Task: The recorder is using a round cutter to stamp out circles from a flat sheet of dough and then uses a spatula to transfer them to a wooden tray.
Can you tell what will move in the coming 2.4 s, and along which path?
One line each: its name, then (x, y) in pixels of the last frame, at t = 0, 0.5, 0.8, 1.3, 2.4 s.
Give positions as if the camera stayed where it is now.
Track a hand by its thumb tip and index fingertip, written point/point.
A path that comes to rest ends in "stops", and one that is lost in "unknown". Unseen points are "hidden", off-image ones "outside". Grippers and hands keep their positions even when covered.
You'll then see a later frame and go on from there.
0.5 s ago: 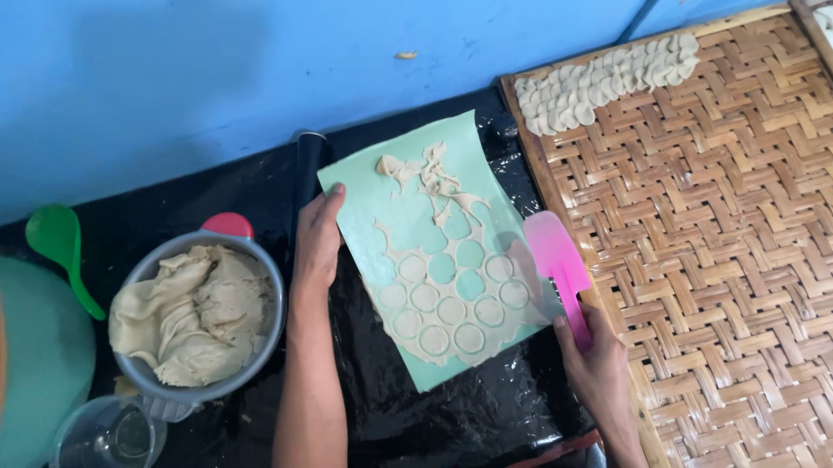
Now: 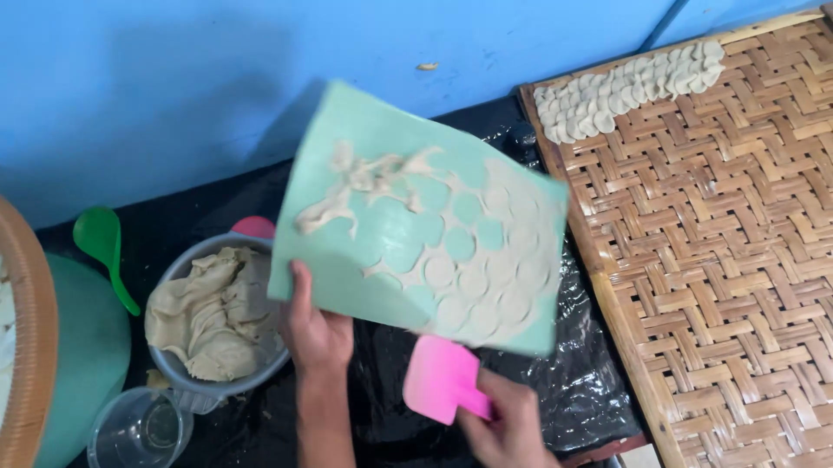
light green mat with cut dough sheet: (422, 224) (504, 219) (585, 209) (486, 259) (455, 273)
pink spatula: (450, 383) (600, 267) (726, 265) (566, 268) (549, 274)
left hand: (305, 265)/(317, 243) (455, 371)/(455, 324) (409, 296)/(434, 266) (387, 255)/(405, 245) (371, 276)/(377, 256)
right hand: (456, 396)/(461, 373) (514, 318)/(511, 329) (610, 319)/(613, 333) (566, 320)/(566, 311) (579, 322)/(582, 296)

